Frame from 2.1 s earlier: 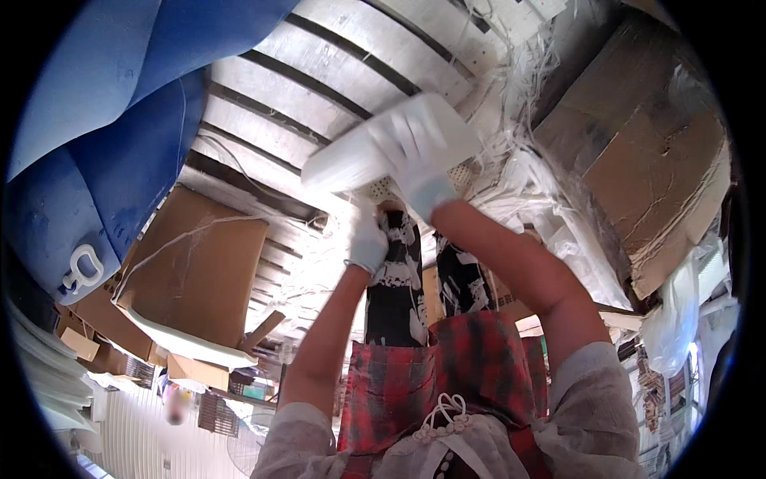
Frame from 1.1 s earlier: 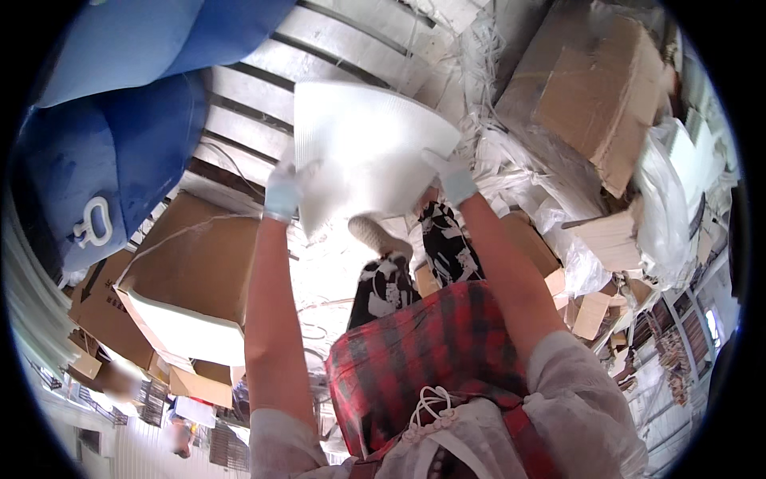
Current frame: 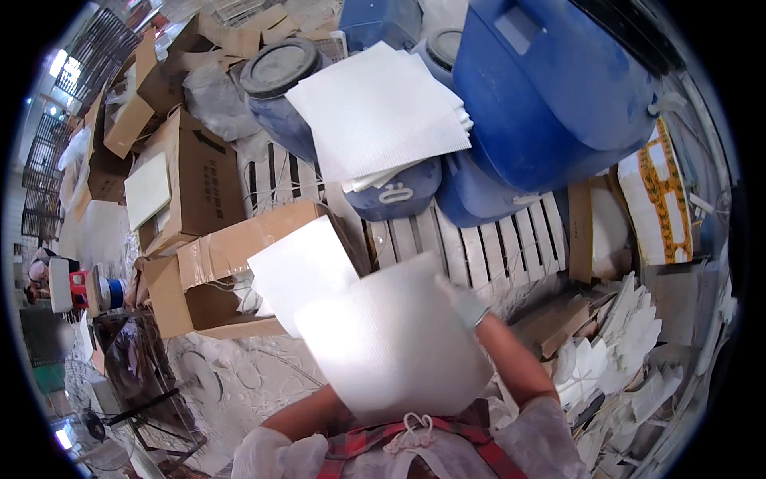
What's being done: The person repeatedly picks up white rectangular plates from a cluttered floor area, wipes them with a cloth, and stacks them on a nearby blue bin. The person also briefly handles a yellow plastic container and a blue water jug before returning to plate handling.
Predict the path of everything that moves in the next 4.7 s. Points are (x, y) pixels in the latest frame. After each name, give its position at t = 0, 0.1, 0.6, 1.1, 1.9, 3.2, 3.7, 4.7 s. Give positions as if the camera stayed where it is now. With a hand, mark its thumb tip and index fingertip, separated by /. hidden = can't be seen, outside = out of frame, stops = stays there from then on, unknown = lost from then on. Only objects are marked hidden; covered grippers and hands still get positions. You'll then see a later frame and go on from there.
white ribbed square sheet: (393, 341) (408, 308) (399, 97) (379, 105) (379, 90) hidden hidden hidden
white ribbed square sheet: (299, 268) (299, 268) (299, 268) (299, 268) (299, 268) (422, 303) (433, 288) (436, 284)
right hand: (437, 273)/(428, 289) (459, 235)/(452, 248) (456, 16)/(464, 27) (474, 152)/(471, 161) (453, 222)/(442, 232) (458, 318)/(457, 323) (470, 335)/(469, 335) (458, 269)/(452, 273)

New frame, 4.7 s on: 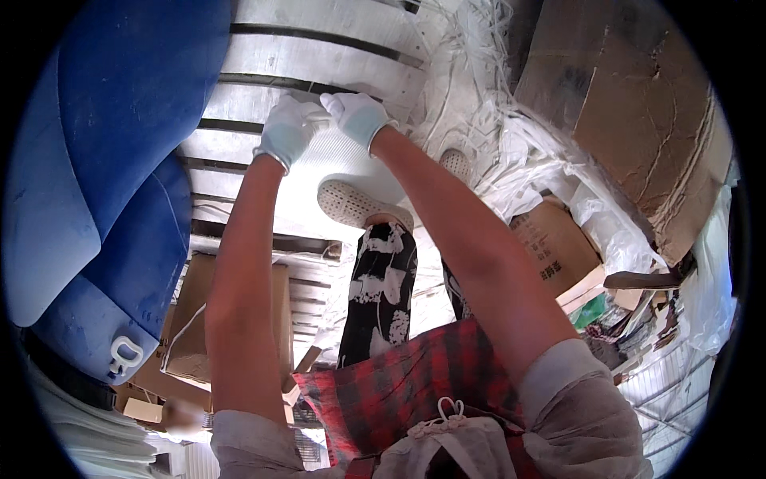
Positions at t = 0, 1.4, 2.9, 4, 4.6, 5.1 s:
white ribbed square sheet: (329, 168) (328, 198) (323, 166) (330, 169) (345, 173) (359, 185)
left hand: (326, 120)/(320, 110) (338, 221)/(352, 204) (353, 356)/(340, 347) (311, 140)/(297, 130) (293, 195)/(278, 168) (314, 219)/(309, 210)
right hand: (326, 105)/(331, 110) (376, 237)/(383, 226) (367, 170)/(369, 156) (279, 99)/(289, 98) (314, 210)/(305, 171) (334, 221)/(325, 209)

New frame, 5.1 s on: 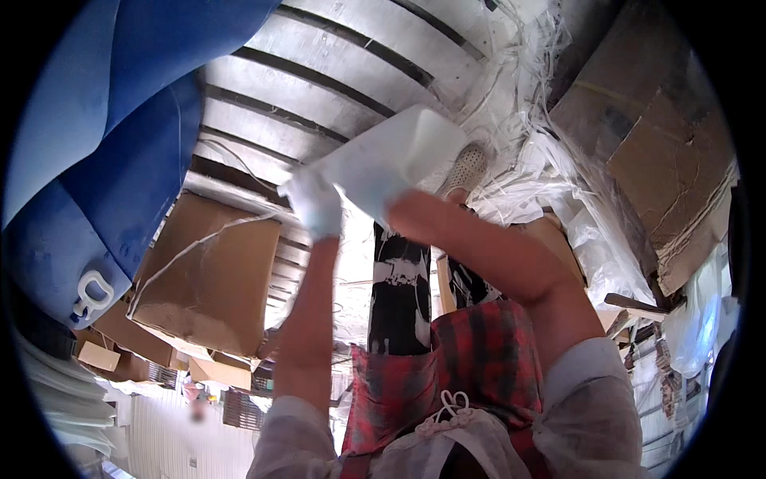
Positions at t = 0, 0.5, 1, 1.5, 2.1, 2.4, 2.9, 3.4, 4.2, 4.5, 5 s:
white ribbed square sheet: (381, 156) (341, 176) (363, 185) (363, 136) (369, 159) (351, 167) (385, 228) (448, 381) (363, 405) (180, 459) hidden
left hand: (324, 180)/(321, 170) (265, 192)/(245, 166) (379, 326)/(369, 313) (343, 213)/(323, 194) (382, 186)/(369, 164) (382, 194)/(335, 173) (330, 353)/(312, 339) (453, 404)/(482, 376) (332, 478)/(339, 465) (248, 470)/(226, 447) (62, 347)/(60, 328)
right hand: (350, 187)/(342, 171) (335, 122)/(337, 115) (375, 127)/(374, 118) (352, 67)/(359, 50) (379, 215)/(365, 182) (382, 137)/(354, 103) (417, 254)/(422, 215) (457, 465)/(462, 435) (153, 458)/(339, 279) unknown

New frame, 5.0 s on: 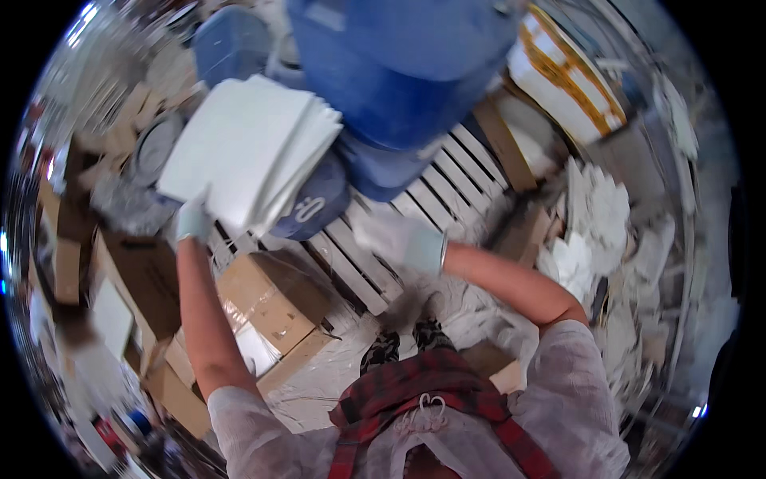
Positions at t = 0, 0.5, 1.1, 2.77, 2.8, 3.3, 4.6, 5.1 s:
white ribbed square sheet: (233, 146) (274, 141) stops
foam box with yellow tape: (565, 74) (565, 74) (565, 74) (577, 80) (580, 83) (593, 104) (535, 223) (408, 261)
left hand: (202, 186)/(206, 185) (217, 248)/(224, 250) (393, 259)/(393, 261) (543, 69)/(530, 54) (544, 71)/(531, 56) (553, 108)/(539, 89) (488, 310)/(467, 292) (348, 329)/(331, 310)
right hand: (377, 240)/(369, 230) (484, 342)/(481, 334) (555, 271)/(549, 277) (628, 148)/(627, 153) (629, 151)/(628, 157) (643, 153)/(640, 152) (617, 195)/(612, 187) (478, 276)/(484, 269)

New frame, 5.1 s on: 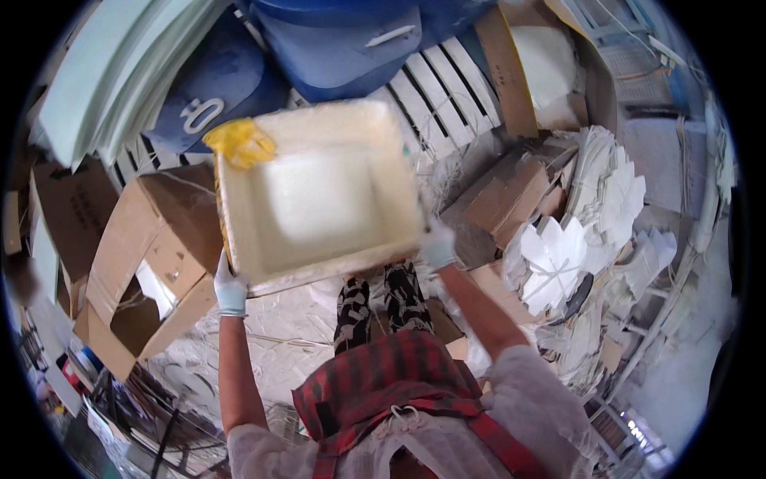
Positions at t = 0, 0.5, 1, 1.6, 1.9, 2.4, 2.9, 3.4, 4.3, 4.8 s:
left hand: (243, 279)/(227, 253) (273, 288)/(251, 269) (308, 275)/(288, 253) (346, 291)/(325, 274) (352, 289)/(329, 274) (404, 184)/(394, 156) (381, 213)/(369, 189) (382, 197)/(367, 169) (416, 15)/(391, 5) (455, 97)/(437, 76)
right hand: (419, 228)/(429, 218) (402, 236)/(404, 227) (453, 95)/(458, 99) outside outside outside (473, 26)/(482, 13) (445, 68)/(441, 68) outside outside

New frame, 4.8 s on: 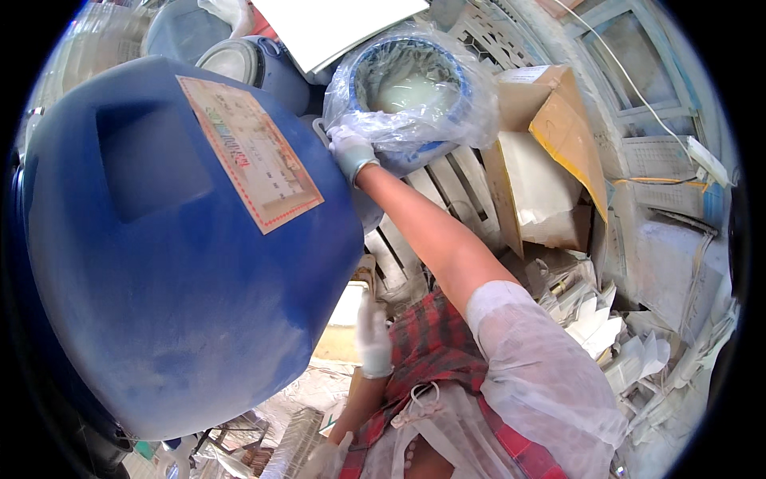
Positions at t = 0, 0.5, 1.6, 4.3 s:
open blue drum with plastic liner: (409, 98) (405, 96) (458, 150) (453, 261)
left hand: (381, 318)/(372, 301) (193, 461)/(144, 428) (158, 366)/(136, 355) (356, 417)/(364, 420)
right hand: (331, 141)/(329, 133) (313, 141)/(317, 138) (423, 214)/(424, 207) (435, 349)/(440, 343)

